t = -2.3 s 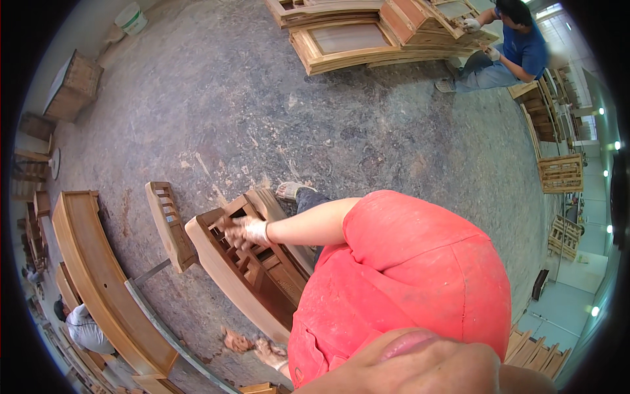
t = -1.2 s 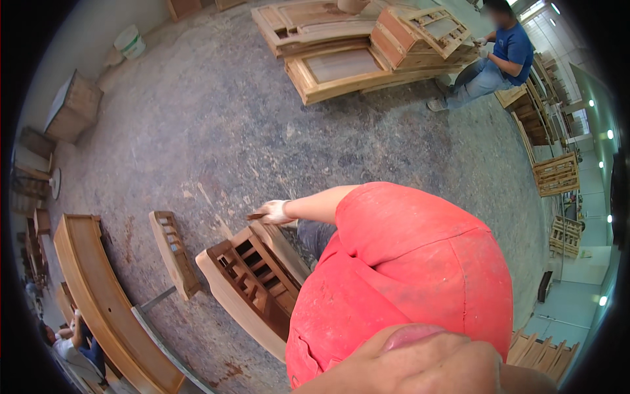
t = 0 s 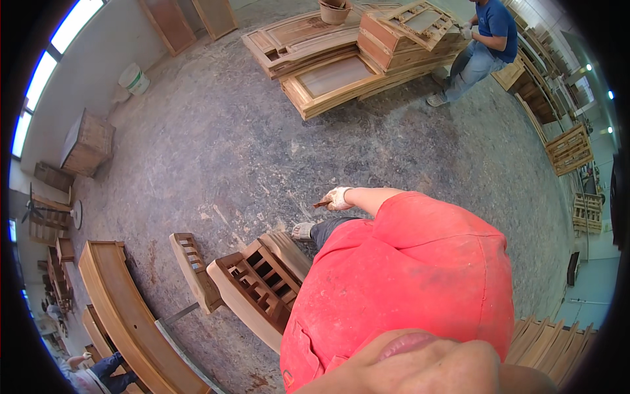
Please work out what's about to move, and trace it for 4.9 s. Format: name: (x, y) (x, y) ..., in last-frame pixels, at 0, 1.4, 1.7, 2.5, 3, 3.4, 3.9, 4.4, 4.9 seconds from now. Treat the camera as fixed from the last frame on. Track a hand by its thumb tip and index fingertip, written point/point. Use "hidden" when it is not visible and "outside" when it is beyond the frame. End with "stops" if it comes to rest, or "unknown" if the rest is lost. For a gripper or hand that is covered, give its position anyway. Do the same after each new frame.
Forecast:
curved wooden panel with slats: (248, 297) (256, 304) (268, 305) (270, 312) stops
wide putty knife loaded with filler: hidden (299, 386) (300, 381) (318, 382) stops
small flat scraper: (322, 204) (328, 195) (318, 186) (202, 221) (204, 240) (205, 237) (224, 221) (227, 228) (232, 219)
left hand: (153, 317)/(161, 315) (242, 311)/(243, 308) (301, 367)/(300, 364) (323, 366)/(318, 366) (325, 367)/(320, 366) (325, 367)/(320, 367) (321, 368)/(317, 370) stops
right hand: (331, 208)/(319, 206) (339, 200)/(329, 197) (320, 202)/(314, 201) (209, 227)/(207, 227) (209, 247)/(209, 246) (210, 244)/(210, 243) (228, 228)/(230, 227) (232, 233)/(233, 233) (237, 225)/(239, 225)

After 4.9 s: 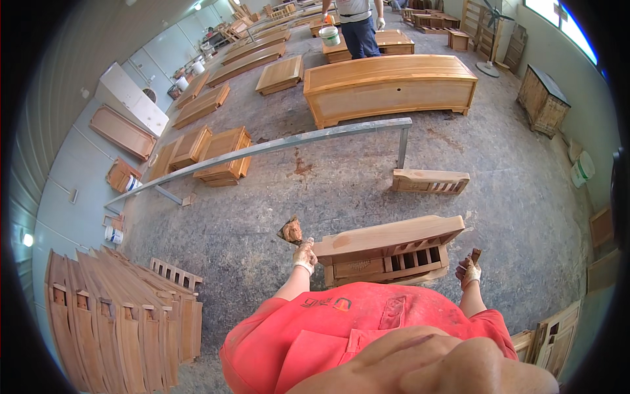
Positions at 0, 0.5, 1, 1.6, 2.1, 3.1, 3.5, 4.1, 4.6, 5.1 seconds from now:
curved wooden panel with slats: (384, 242) (384, 241) (385, 241) (388, 243) (387, 242) (396, 266) (391, 266) (391, 265) (398, 263) (404, 259)
wide putty knife loaded with filler: (291, 231) (290, 232) (290, 234) (290, 233) (290, 236) (292, 265) (301, 254) (308, 239) (325, 251) (334, 254)
small flat scraper: (475, 255) (481, 256) (481, 255) (495, 242) (478, 214) (476, 224) (471, 222) (463, 228) (420, 245) (422, 235)
left hand: (310, 245)/(310, 240) (308, 246)/(308, 240) (305, 247)/(306, 244) (307, 245)/(309, 242) (296, 253)/(300, 249) (301, 262)/(302, 263) (314, 250)/(314, 251) (330, 254)/(326, 252) (344, 268)/(341, 267) (355, 269)/(351, 270)
right hand: (469, 257)/(467, 258) (473, 259)/(472, 260) (474, 256)/(473, 258) (486, 242)/(485, 245) (472, 218)/(471, 215) (470, 221)/(469, 219) (464, 224)/(462, 229) (456, 233)/(458, 227) (421, 258)/(416, 246) (425, 245)/(418, 239)

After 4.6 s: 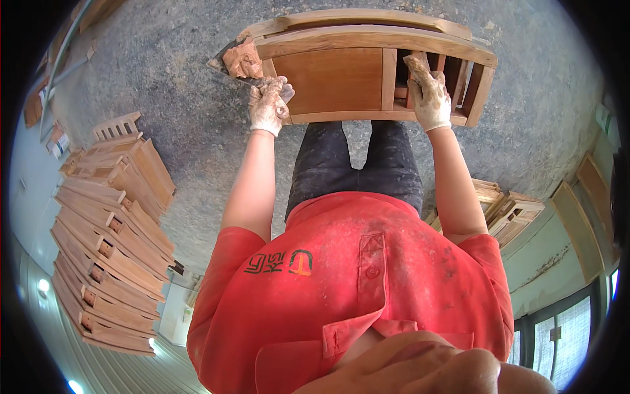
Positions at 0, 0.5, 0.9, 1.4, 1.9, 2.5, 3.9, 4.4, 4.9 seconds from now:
curved wooden panel with slats: (374, 77) (385, 74) (387, 74) (372, 72) (380, 64) (380, 59) (359, 77) (376, 69) (363, 66)
wide putty knife loaded with filler: (241, 61) (258, 60) (259, 58) (263, 59) (266, 61) (278, 58) (260, 68) (254, 66) (227, 78)
small flat scraper: (417, 63) (425, 46) (424, 45) (375, 40) (303, 41) (313, 40) (285, 47) (407, 68) (491, 69)
left hand: (278, 83)/(274, 80) (298, 81)/(292, 82) (296, 81)/(289, 82) (298, 80)/(294, 79) (307, 78)/(307, 78) (315, 78)/(311, 79) (294, 79)/(296, 79) (290, 76)/(291, 77) (255, 77)/(261, 80)
right hand: (415, 84)/(411, 62) (426, 65)/(417, 50) (429, 67)/(419, 53) (383, 61)/(367, 44) (317, 58)/(296, 48) (325, 58)/(312, 51) (301, 20)/(285, 19) (414, 88)/(409, 74) (487, 87)/(485, 68)

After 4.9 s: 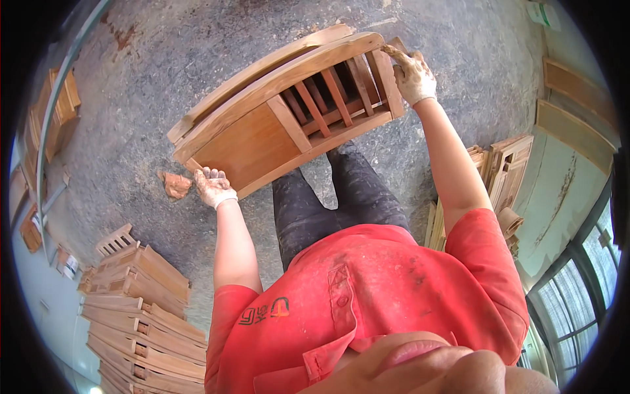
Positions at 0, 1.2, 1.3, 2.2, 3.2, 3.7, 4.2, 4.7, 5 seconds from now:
small flat scraper: (396, 47) (401, 38) (391, 38) (422, 87) (412, 112) (410, 117) (362, 63) (383, 100) (378, 86)
right hand: (402, 68)/(389, 50) (408, 56)/(393, 47) (410, 54)/(393, 46) (425, 109)/(419, 90) (411, 133)/(402, 118) (417, 131)/(408, 116) (367, 84)/(359, 71) (386, 113)/(375, 98) (378, 108)/(370, 89)

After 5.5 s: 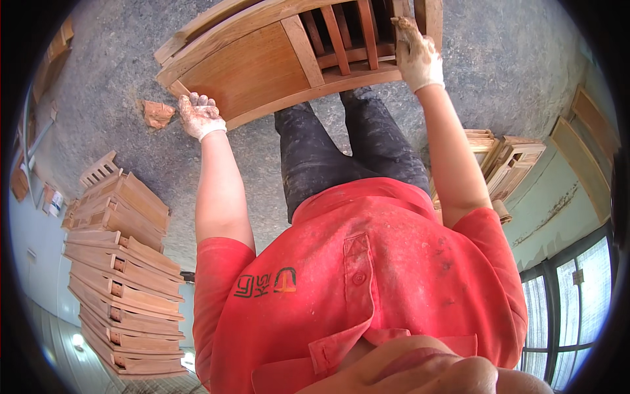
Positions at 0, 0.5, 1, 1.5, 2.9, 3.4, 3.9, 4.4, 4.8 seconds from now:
wide putty knife loaded with filler: (157, 114) (157, 115) (156, 116) (157, 115) (161, 102) (159, 103) (157, 141) (171, 157) (172, 157)
small flat scraper: (404, 25) (412, 18) (404, 39) (413, 72) (335, 91) (361, 91) (249, 134) (243, 127) (248, 137)
left hand: (183, 100)/(185, 100) (183, 102)/(185, 101) (183, 101)/(184, 102) (183, 101)/(186, 101) (194, 92)/(197, 91) (191, 91)/(198, 94) (186, 142)/(189, 141) (196, 160)/(198, 159) (198, 158)/(199, 158)
right hand: (404, 50)/(399, 27) (409, 37)/(402, 14) (406, 60)/(398, 42) (411, 90)/(407, 68) (333, 113)/(327, 95) (366, 111)/(355, 94) (264, 146)/(253, 135) (255, 142)/(244, 130) (262, 150)/(250, 135)

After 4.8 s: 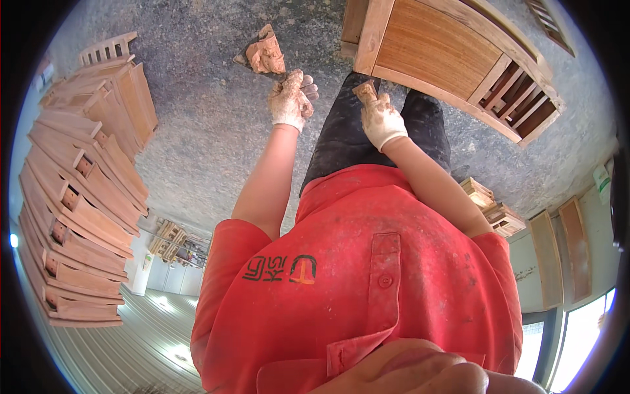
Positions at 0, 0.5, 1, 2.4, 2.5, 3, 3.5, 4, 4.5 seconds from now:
curved wooden panel with slats: (469, 59) (469, 59) (464, 67) (513, 97) (521, 101) (456, 42) (449, 34) (452, 34) (441, 30)
wide putty knife loaded with filler: (263, 53) outside outside (531, 43) (540, 38) (555, 78) (562, 76) (561, 76) (550, 73)
small flat scraper: (364, 91) (524, 123) (529, 77) (533, 141) (525, 128) outside outside hidden hidden
left hand: (299, 75)/(296, 75) outside outside (505, 88)/(493, 74) (512, 87)/(498, 72) (520, 85)/(515, 66) (521, 88)/(517, 72) (526, 98)/(521, 93) (524, 77)/(529, 77)
right hand: (372, 112)/(367, 90) (515, 124)/(514, 118) (511, 80)/(518, 68) (542, 152)/(544, 127) (555, 176)/(551, 144) outside outside outside outside

